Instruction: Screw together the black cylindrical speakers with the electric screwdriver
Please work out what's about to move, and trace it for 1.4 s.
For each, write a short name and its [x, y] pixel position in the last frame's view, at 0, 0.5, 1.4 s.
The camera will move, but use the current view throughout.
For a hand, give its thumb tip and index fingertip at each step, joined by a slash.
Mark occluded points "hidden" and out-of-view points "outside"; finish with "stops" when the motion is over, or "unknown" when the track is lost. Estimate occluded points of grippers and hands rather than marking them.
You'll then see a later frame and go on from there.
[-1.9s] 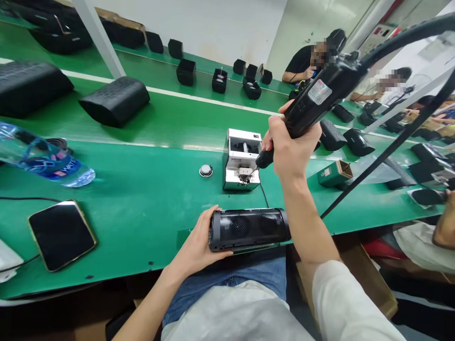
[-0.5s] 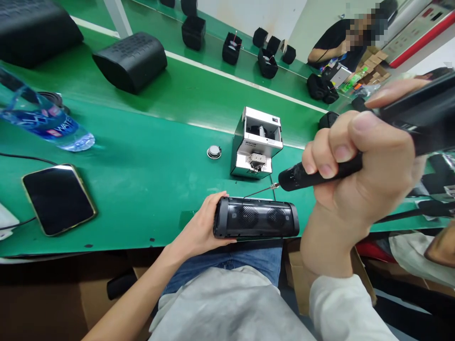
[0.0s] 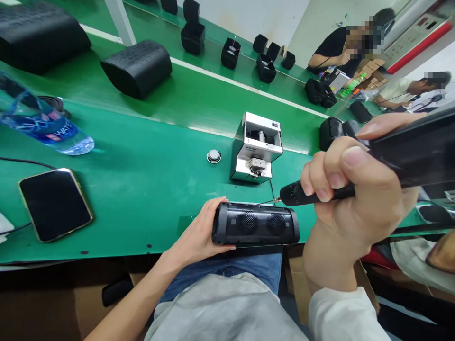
black electric screwdriver: [395, 159] [440, 100] [401, 113]
right hand: [332, 153]/[374, 138] [406, 76]/[442, 72] [329, 112]/[347, 112]

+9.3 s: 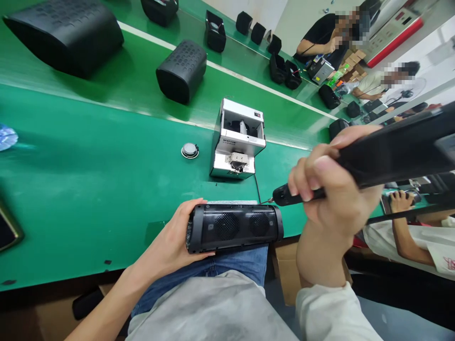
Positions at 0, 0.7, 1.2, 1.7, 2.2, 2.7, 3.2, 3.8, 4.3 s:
black electric screwdriver: [373, 159] [352, 179] [448, 71] [362, 70] outside outside outside [357, 69] outside
right hand: [309, 160]/[342, 149] [295, 175]/[320, 169] [351, 67]/[382, 77] [294, 64]/[301, 80] [425, 151]/outside unknown

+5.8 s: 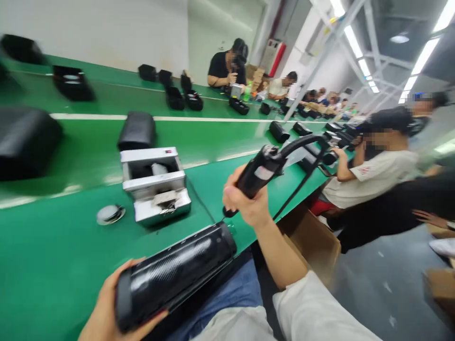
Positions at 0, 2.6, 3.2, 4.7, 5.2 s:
black electric screwdriver: [253, 178] [228, 196] [177, 142] hidden outside
black cylindrical speaker: hidden [180, 278] [189, 268] [177, 284] [174, 291]
right hand: [220, 190]/[232, 186] [244, 141]/[205, 186] [135, 141]/[161, 144] unknown

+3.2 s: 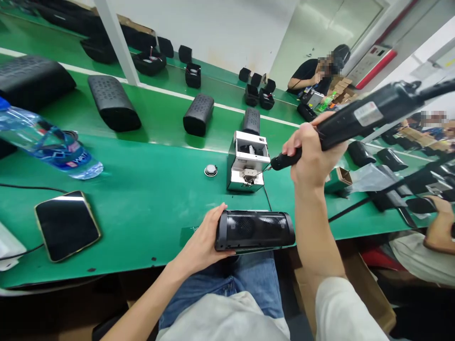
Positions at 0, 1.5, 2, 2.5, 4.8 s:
black electric screwdriver: [338, 128] hidden [258, 257] hidden [342, 305]
black cylindrical speaker: [255, 230] [250, 235] [246, 239] [249, 232] [253, 233]
left hand: [230, 248]/[225, 204] [237, 254]/[224, 204] [239, 255]/[227, 205] [233, 251]/[225, 206] [235, 252]/[226, 204]

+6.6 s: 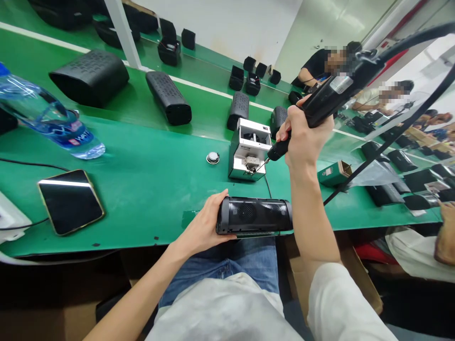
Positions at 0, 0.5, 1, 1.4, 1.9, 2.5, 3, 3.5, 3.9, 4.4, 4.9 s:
black electric screwdriver: [321, 104] [433, 248] [420, 251] [374, 238] [372, 181] [370, 110] [349, 106] [323, 101] outside outside [406, 235]
right hand: [292, 103]/[300, 109] [404, 229]/outside [407, 243]/outside [336, 226]/[360, 224] unknown

